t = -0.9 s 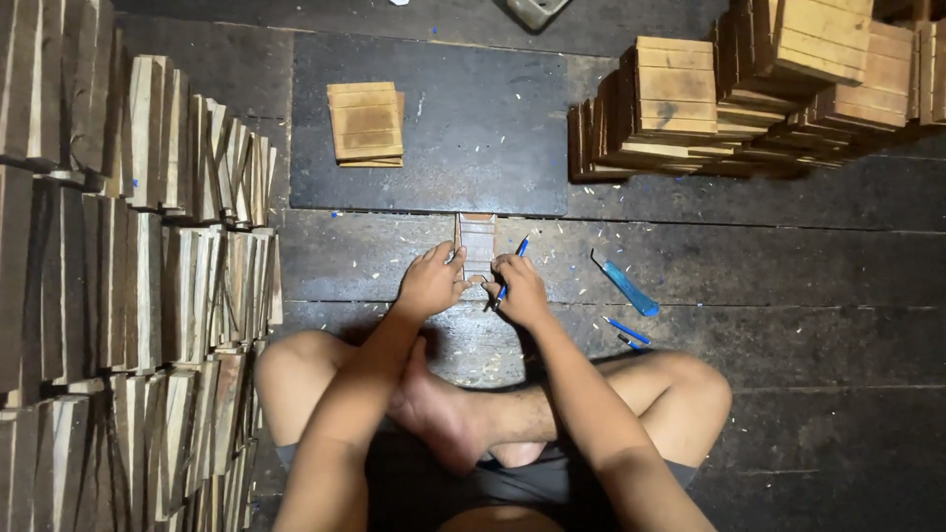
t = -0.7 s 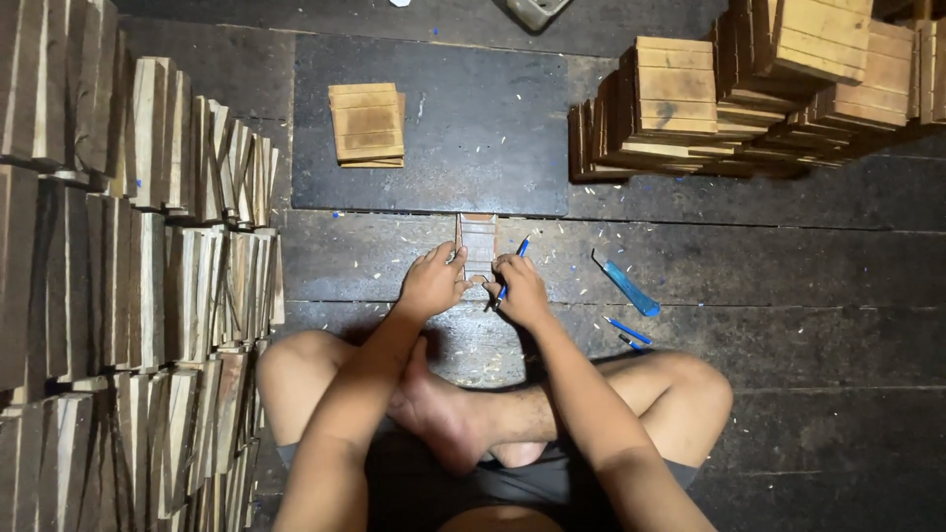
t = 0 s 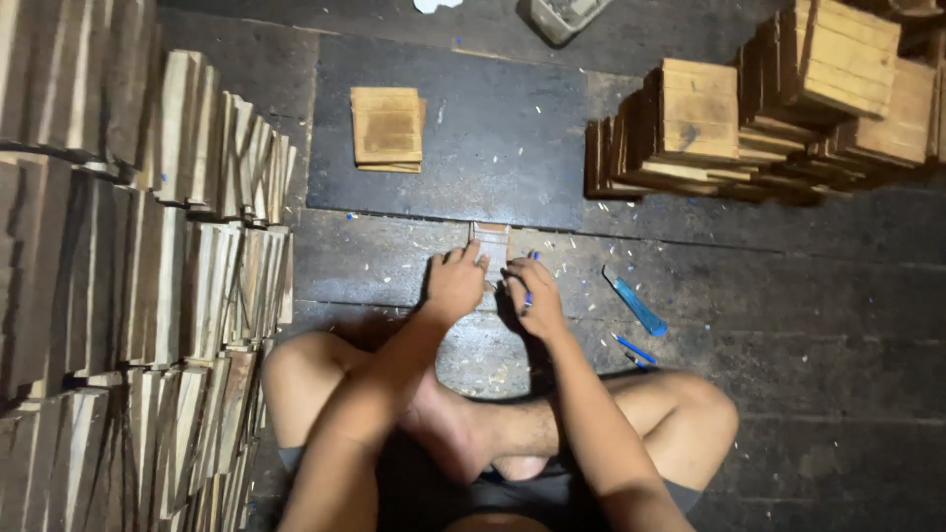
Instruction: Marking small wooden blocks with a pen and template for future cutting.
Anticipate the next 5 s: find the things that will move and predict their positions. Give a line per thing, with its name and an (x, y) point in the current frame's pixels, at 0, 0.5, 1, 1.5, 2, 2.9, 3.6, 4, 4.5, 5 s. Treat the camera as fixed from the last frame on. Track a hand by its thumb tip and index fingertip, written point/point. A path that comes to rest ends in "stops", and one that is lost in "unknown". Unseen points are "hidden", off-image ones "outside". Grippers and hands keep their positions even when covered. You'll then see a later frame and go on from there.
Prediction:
blue pen: (529, 284) (518, 235) (516, 227) (515, 218) (519, 206) (512, 206) (510, 205) (521, 212) (538, 249) (623, 324)
clear plastic template: (491, 259) (485, 260) (485, 263) (485, 261) (484, 262) (489, 262) (490, 261) (490, 260) (502, 269) (521, 330)
left hand: (489, 283)/(486, 260) (488, 286)/(485, 262) (487, 284)/(484, 264) (486, 286)/(483, 264) (487, 263)/(480, 268) (486, 263)/(480, 269) (487, 265)/(481, 268) (487, 267)/(483, 269) (488, 276)/(485, 274) (521, 282)/(483, 239)
right hand: (510, 278)/(507, 270) (499, 242)/(502, 235) (497, 228)/(502, 223) (494, 223)/(497, 220) (502, 218)/(504, 216) (504, 225)/(505, 220) (498, 222)/(501, 217) (499, 220)/(504, 220) (516, 240)/(521, 237) (614, 307)/(605, 307)

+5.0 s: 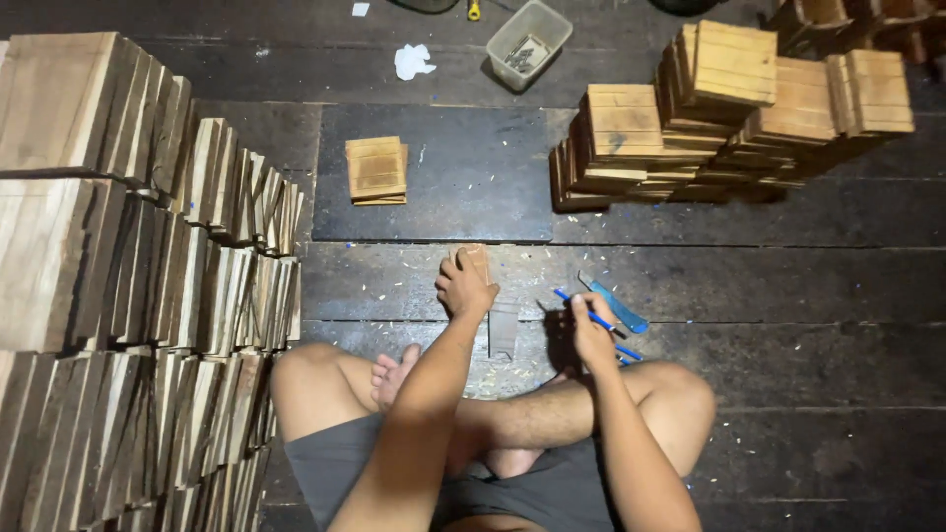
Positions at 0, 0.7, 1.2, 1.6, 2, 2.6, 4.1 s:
blue pen: (590, 313) (573, 311) (555, 323) (587, 318) (556, 318) (559, 316) (641, 138)
small reddish-brown wooden block: (473, 266) outside outside (313, 268) (393, 234) (379, 152) (379, 152)
small stack of yellow wooden tiles: (375, 168) (375, 168) (375, 168) (375, 168) (375, 168) (372, 160) (328, 168)
left hand: (497, 287)/(460, 252) (423, 394)/(359, 341) (373, 376)/(308, 340) (404, 229)/(354, 205) (455, 233)/(419, 206) (409, 175)/(370, 144) (499, 270)/(490, 239)
right hand: (579, 298)/(572, 300) (554, 298)/(554, 299) (541, 306)/(539, 323) (573, 301)/(566, 313) (547, 310)/(546, 319) (547, 309)/(541, 311) (597, 163)/(647, 138)

